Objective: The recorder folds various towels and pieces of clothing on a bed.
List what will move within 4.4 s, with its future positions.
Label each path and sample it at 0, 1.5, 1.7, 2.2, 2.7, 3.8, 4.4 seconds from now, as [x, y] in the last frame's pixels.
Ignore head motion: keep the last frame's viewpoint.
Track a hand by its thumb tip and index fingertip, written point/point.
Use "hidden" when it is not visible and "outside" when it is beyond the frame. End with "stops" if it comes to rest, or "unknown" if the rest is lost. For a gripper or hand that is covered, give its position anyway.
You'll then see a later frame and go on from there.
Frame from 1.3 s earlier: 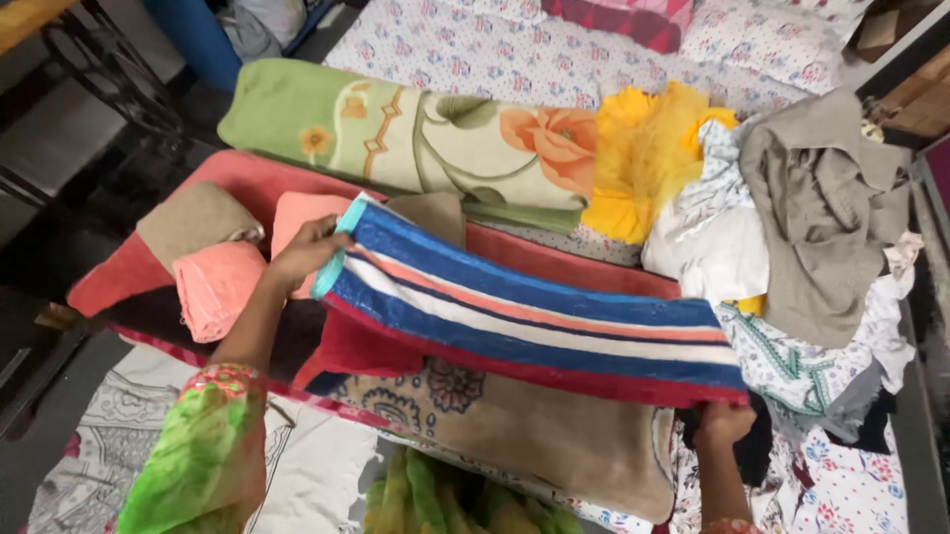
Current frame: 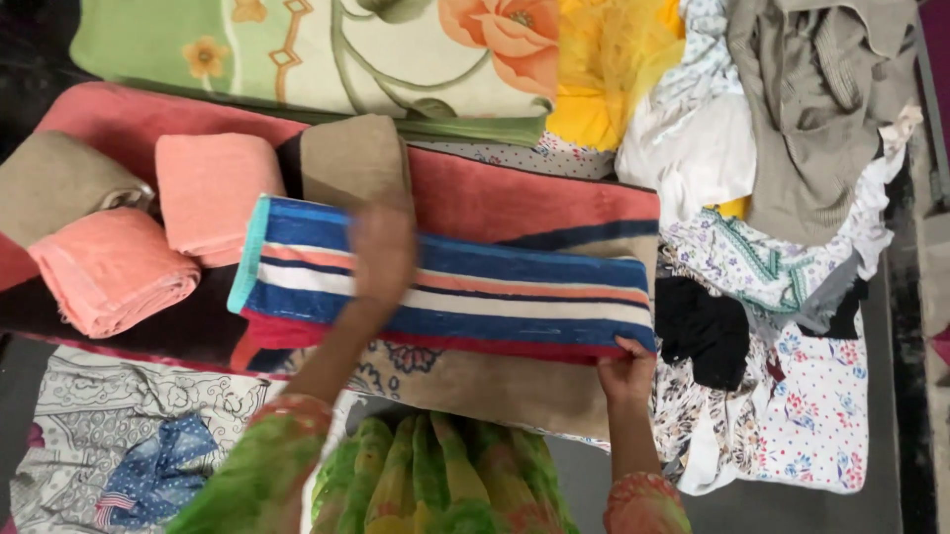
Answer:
blue striped towel with red edge: [448, 289] [412, 344] [412, 348] stops
left hand: [406, 236]/[405, 199] [638, 303]/[629, 302] [635, 312]/[637, 310] [633, 325]/[629, 321] [622, 328]/[633, 327] [646, 314]/[644, 301] [627, 365]/[613, 320]
right hand: [623, 340]/[631, 315] [648, 400]/[642, 382] [637, 405]/[637, 388] [660, 414]/[642, 395] [657, 416]/[640, 405] [639, 417]/[634, 414] [654, 437]/[648, 445]

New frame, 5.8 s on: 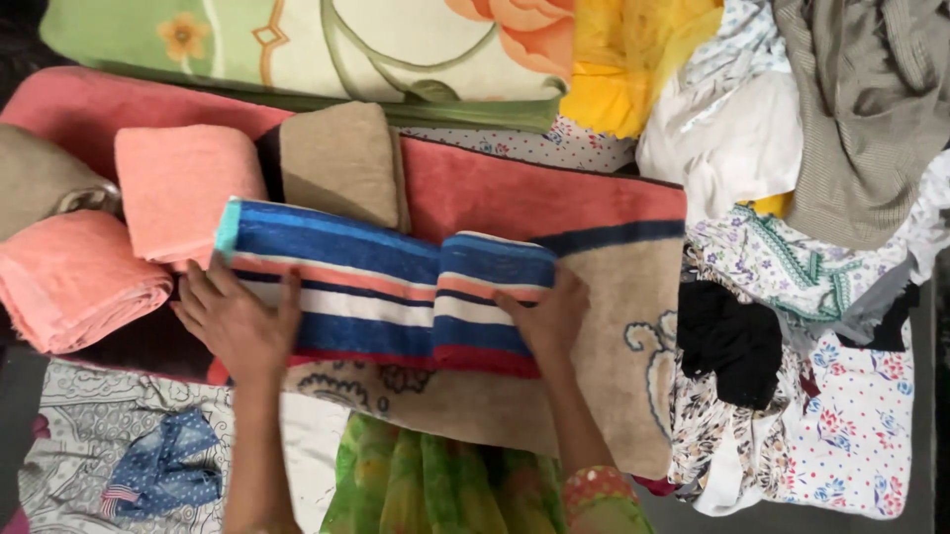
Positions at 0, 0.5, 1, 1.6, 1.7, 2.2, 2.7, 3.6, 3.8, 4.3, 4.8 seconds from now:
blue striped towel with red edge: [393, 297] [407, 294] [605, 327] [527, 294] [520, 290] [519, 293] [502, 280] [492, 335] [492, 335] hidden hidden
left hand: [284, 270]/[215, 253] [294, 260]/[284, 265] [501, 295]/[488, 276] [451, 279]/[470, 284] [451, 277]/[457, 283] [470, 278]/[467, 281] [443, 263]/[425, 262] [166, 531]/[198, 495] outside outside outside
right hand: [501, 294]/[548, 266] [518, 316]/[524, 302] [684, 348]/[738, 329] [457, 321]/[495, 271] [454, 316]/[476, 275] [499, 293]/[534, 253] [546, 326]/[565, 255] [210, 492]/[198, 445] outside outside outside

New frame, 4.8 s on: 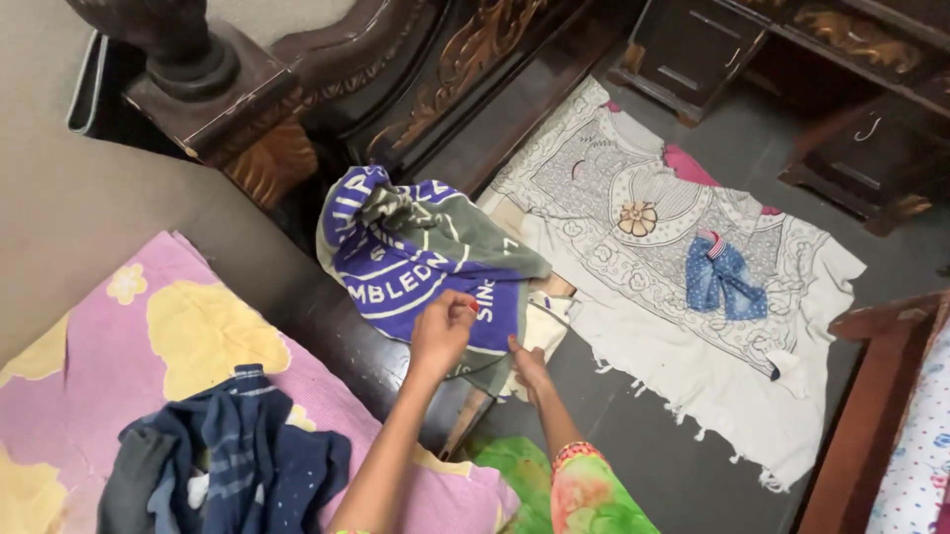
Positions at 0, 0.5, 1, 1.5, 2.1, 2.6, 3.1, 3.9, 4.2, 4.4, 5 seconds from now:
green and purple Wimbledon towel: [430, 267] [464, 275] outside outside hidden hidden hidden hidden hidden hidden hidden
left hand: [470, 311]/[470, 305] [591, 302]/[603, 231] unknown
right hand: [513, 339]/[528, 346] [591, 250]/[574, 262] outside outside unknown

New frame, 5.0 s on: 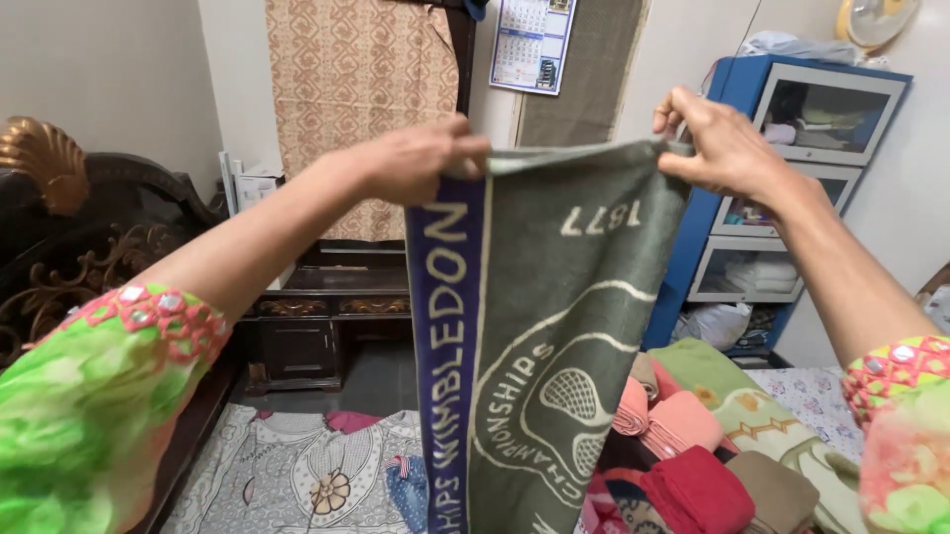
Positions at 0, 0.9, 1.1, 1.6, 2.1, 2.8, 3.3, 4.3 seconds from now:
green and purple Wimbledon towel: [534, 349] [547, 362] [545, 354] [545, 354] [543, 370] [565, 372] [550, 360] [550, 325]
left hand: [443, 182]/[476, 174] [472, 178]/[469, 187] [461, 172]/[447, 181] [430, 162]/[430, 157] [456, 193]/[531, 194] [555, 193]/[554, 204] [608, 169]/[614, 180] [549, 343]/[541, 317]
right hand: [664, 157]/[668, 126] [696, 192]/[651, 173] [695, 194]/[661, 195] [693, 193]/[695, 183] [690, 200]/[614, 202] [618, 213]/[579, 197] [608, 190]/[595, 193] [618, 103]/[633, 96]

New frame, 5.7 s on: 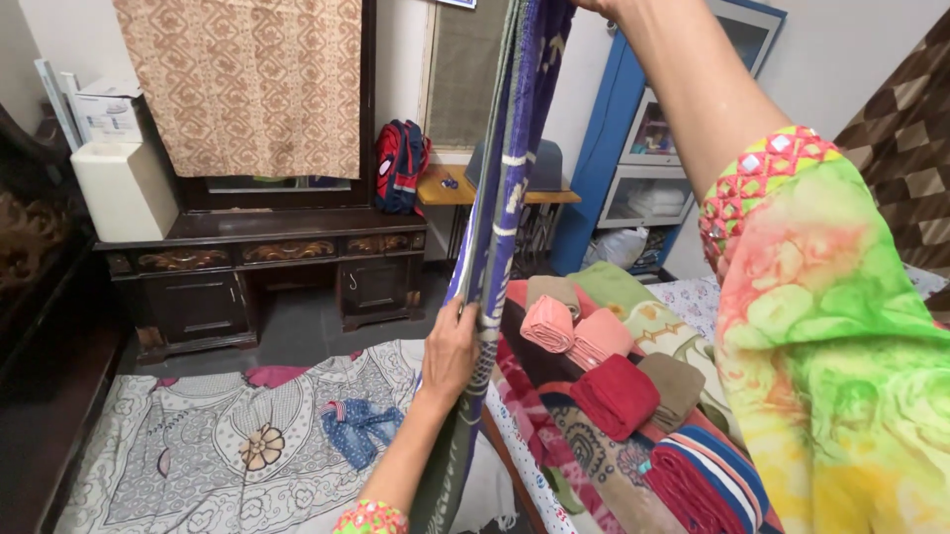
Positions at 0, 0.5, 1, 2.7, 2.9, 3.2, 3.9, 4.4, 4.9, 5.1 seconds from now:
green and purple Wimbledon towel: [482, 289] [477, 280] [470, 297] [448, 299] [445, 304] [440, 367] [465, 339] [457, 338] [460, 360] [455, 379]
left hand: [473, 323]/[479, 302] [448, 308]/[450, 301] [433, 300]/[429, 279] [428, 272]/[435, 278] [435, 257]/[438, 271] [415, 200]/[438, 220] [413, 179]/[454, 198] [469, 257]/[480, 251] [445, 255]/[455, 256] [449, 266]/[458, 264]

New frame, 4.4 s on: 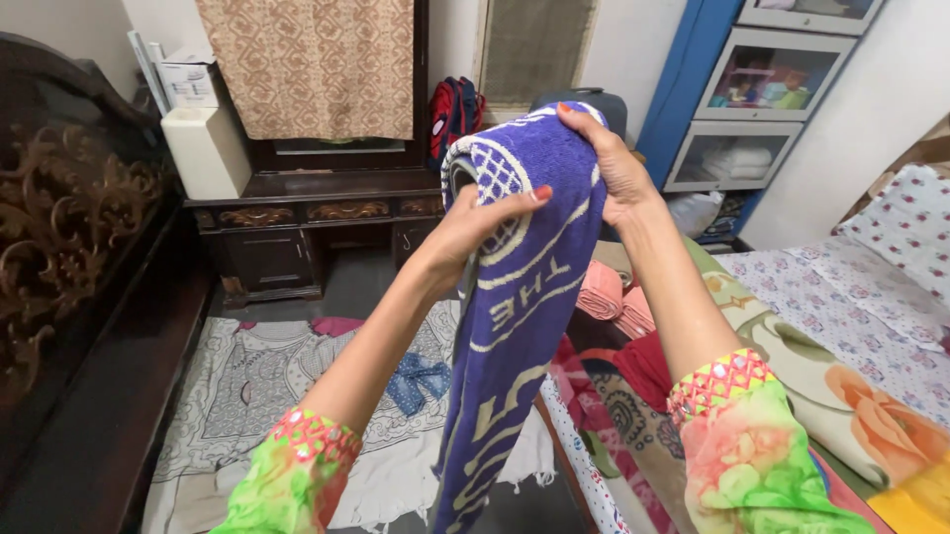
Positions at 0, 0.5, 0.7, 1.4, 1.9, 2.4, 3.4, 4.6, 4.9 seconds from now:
green and purple Wimbledon towel: [517, 289] [519, 311] [513, 329] [621, 490] outside outside outside outside outside
left hand: [536, 204]/[544, 200] [511, 202]/[518, 205] [515, 213]/[522, 213] [669, 377]/[650, 343] outside outside outside outside outside
right hand: [563, 109]/[540, 123] [555, 134]/[533, 143] [557, 158]/[534, 166] [687, 283]/[631, 271] [879, 527]/[810, 447] outside outside outside outside

